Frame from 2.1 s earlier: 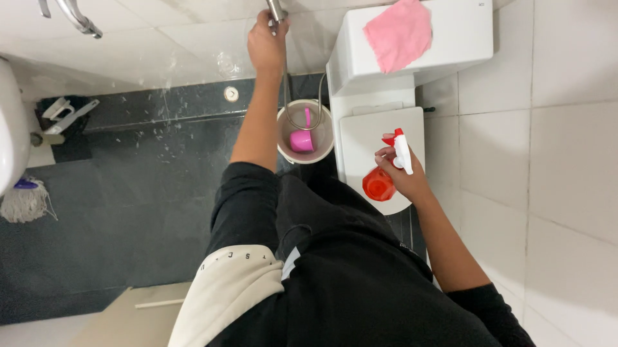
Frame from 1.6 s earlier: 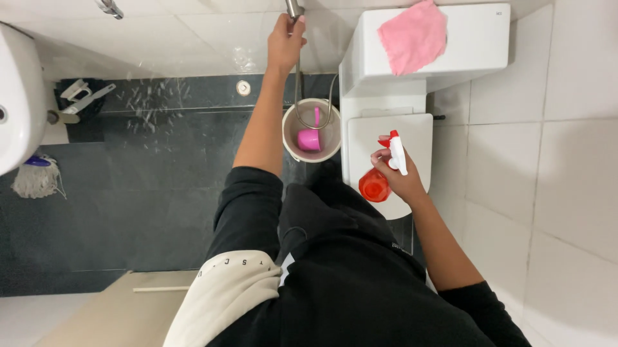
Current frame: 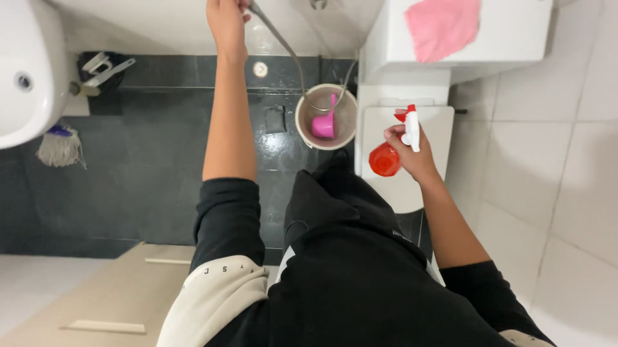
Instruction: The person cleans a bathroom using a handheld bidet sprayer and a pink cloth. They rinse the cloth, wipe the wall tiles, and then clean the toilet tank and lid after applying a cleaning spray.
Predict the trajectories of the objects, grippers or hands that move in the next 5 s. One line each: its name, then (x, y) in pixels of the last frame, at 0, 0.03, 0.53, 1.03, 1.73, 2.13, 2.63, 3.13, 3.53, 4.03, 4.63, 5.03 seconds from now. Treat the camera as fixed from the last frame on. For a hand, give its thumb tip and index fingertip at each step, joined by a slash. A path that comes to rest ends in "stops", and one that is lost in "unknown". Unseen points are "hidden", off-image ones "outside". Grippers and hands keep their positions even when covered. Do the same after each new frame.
metal handheld bidet sprayer: (246, 4) (239, 8) (174, 100) (187, 124) (174, 167) (158, 173) (186, 149) (217, 139) (205, 141) (204, 144) (200, 148) (197, 138)
pink cloth: (443, 26) (443, 26) (443, 26) (443, 26) (443, 26) (443, 26) (443, 26) (443, 26) (425, 32) (424, 16) (270, 121) (206, 146)
red spray bottle: (392, 150) (391, 152) (507, 66) (499, 36) (478, 64) stops
left hand: outside/(238, 5) outside/(230, 10) (164, 101)/(185, 93) (165, 128)/(184, 119) (162, 159)/(187, 149) (140, 168)/(163, 162) (225, 156)/(226, 149) (245, 146)/(241, 137) (209, 144)/(215, 129) (203, 152)/(215, 131) (197, 154)/(213, 134) (208, 151)/(220, 130)
right hand: (386, 135)/(397, 113) (386, 135)/(396, 113) (542, 27)/(562, 20) (533, 16)/(534, 12) (180, 183)/(188, 178) (164, 190)/(167, 185) (177, 181)/(188, 175) (208, 160)/(213, 139) (364, 72)/(383, 40) (408, 53)/(412, 30) (259, 127)/(249, 123) (193, 174)/(193, 139)

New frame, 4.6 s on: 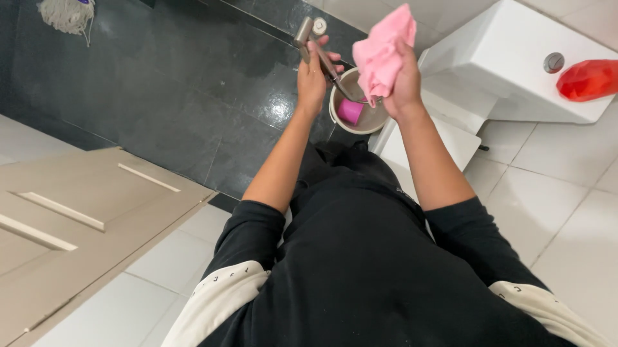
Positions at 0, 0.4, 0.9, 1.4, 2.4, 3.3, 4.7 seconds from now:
metal handheld bidet sprayer: (311, 43) (307, 35) (307, 62) (340, 64) (287, 78) (303, 74) (347, 69)
pink cloth: (383, 53) (321, 43) (321, 65) (502, 54) (536, 41) stops
red spray bottle: (590, 80) (590, 80) (590, 80) (590, 80) (570, 96) (317, 151) (365, 155)
left hand: (312, 44)/(326, 38) (316, 51)/(326, 41) (325, 57)/(319, 77) (347, 56)/(344, 55) (289, 77)/(286, 72) (280, 49)/(300, 58) (337, 47)/(354, 57)
right hand: (403, 39)/(382, 37) (311, 57)/(326, 24) (320, 80)/(325, 68) (485, 47)/(499, 36) (585, 72)/(603, 65) (310, 129)/(309, 119) (351, 126)/(354, 109)

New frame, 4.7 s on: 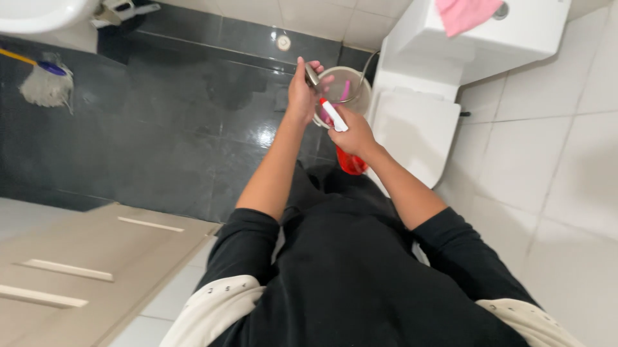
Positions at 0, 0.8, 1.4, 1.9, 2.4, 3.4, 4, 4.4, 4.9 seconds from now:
metal handheld bidet sprayer: (313, 77) (257, 107) (255, 111) (260, 110) (266, 109) (300, 31) (289, 97) (292, 76) (290, 95)
pink cloth: (467, 13) (467, 13) outside (269, 111) (302, 129) (225, 125) (220, 106) (257, 67) (251, 90)
red spray bottle: (348, 149) outside (514, 12) stops
left hand: (299, 59)/(317, 65) (262, 97)/(255, 100) (261, 114)/(252, 107) (275, 104)/(273, 94) (246, 98)/(247, 106) (303, 103)/(305, 89) (304, 91)/(301, 88) (301, 88)/(294, 93) (301, 99)/(295, 97)
right hand: (330, 128)/(329, 112) outside outside (292, 131)/(278, 92) (313, 134)/(312, 119) (294, 45)/(271, 41) (268, 89)/(268, 61) (272, 32)/(273, 43) (282, 89)/(286, 75)

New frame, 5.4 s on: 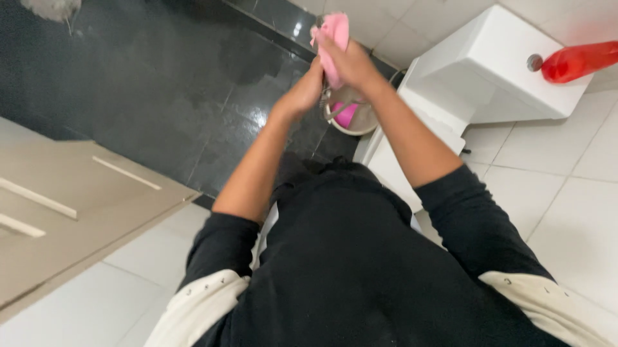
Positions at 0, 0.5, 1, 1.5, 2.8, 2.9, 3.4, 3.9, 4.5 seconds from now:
metal handheld bidet sprayer: (322, 58) (313, 40) (316, 56) (311, 82) (179, 63) (176, 68) (176, 85) (231, 126) (262, 150)
pink cloth: (333, 43) (332, 49) (338, 71) (337, 90) (331, 92) (356, 87) (337, 106) (363, 112) (352, 122)
left hand: (316, 52)/(330, 59) (329, 27)/(320, 18) (330, 65)/(316, 52) (324, 81)/(326, 78) (190, 43)/(209, 57) (186, 48)/(204, 63) (190, 69)/(203, 89) (129, 192)/(139, 198) (279, 150)/(272, 145)
right hand: (323, 36)/(319, 27) (316, 80)/(309, 46) (330, 105)/(321, 84) (332, 109)/(321, 101) (322, 107)/(321, 94) (349, 101)/(354, 89) (335, 122)/(340, 110) (363, 114)/(366, 110) (348, 126)/(357, 123)

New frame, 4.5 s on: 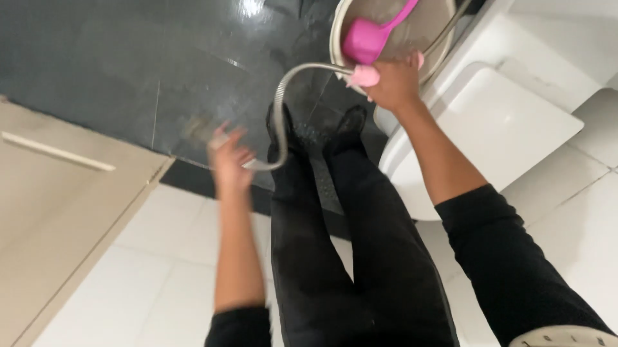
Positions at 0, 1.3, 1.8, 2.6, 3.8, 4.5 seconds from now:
metal handheld bidet sprayer: (208, 135) (313, 71) (300, 51) hidden (346, 154) hidden
pink cloth: (365, 76) (445, 12) (339, 136) outside hidden (273, 182)
left hand: (236, 135)/(227, 121) (327, 91)/(324, 90) (295, 69)/(305, 86) unknown
right hand: (357, 83)/(373, 77) (422, 23)/(436, 17) (334, 133)/(350, 137) outside/(86, 297) unknown

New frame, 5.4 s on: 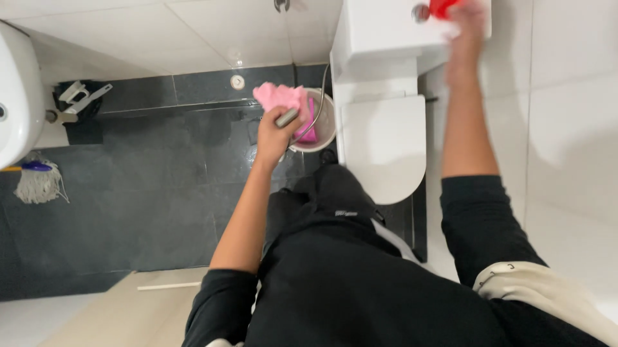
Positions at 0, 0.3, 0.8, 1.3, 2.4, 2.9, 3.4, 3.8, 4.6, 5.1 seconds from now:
metal handheld bidet sprayer: (286, 120) (286, 118) (279, 130) (272, 136) (313, 81) (370, 53) (379, 74) (382, 73) outside outside
pink cloth: (282, 99) (278, 99) (270, 115) (262, 120) (302, 49) outside outside outside (264, 55) (264, 74)
red spray bottle: (446, 7) outside (360, 58) (335, 68) outside stops
left hand: (303, 119)/(295, 121) (301, 115)/(293, 119) (293, 123)/(287, 127) (285, 130)/(280, 134) (330, 76)/(320, 70) outside outside outside (278, 56)/(275, 50) (276, 74)/(272, 68)
right hand: (456, 12)/outside outside (350, 33)/(352, 31) (323, 37)/(324, 34) (314, 98)/(318, 67) (366, 58)/(355, 58) (376, 75)/(366, 80) (376, 73)/(367, 77) outside outside

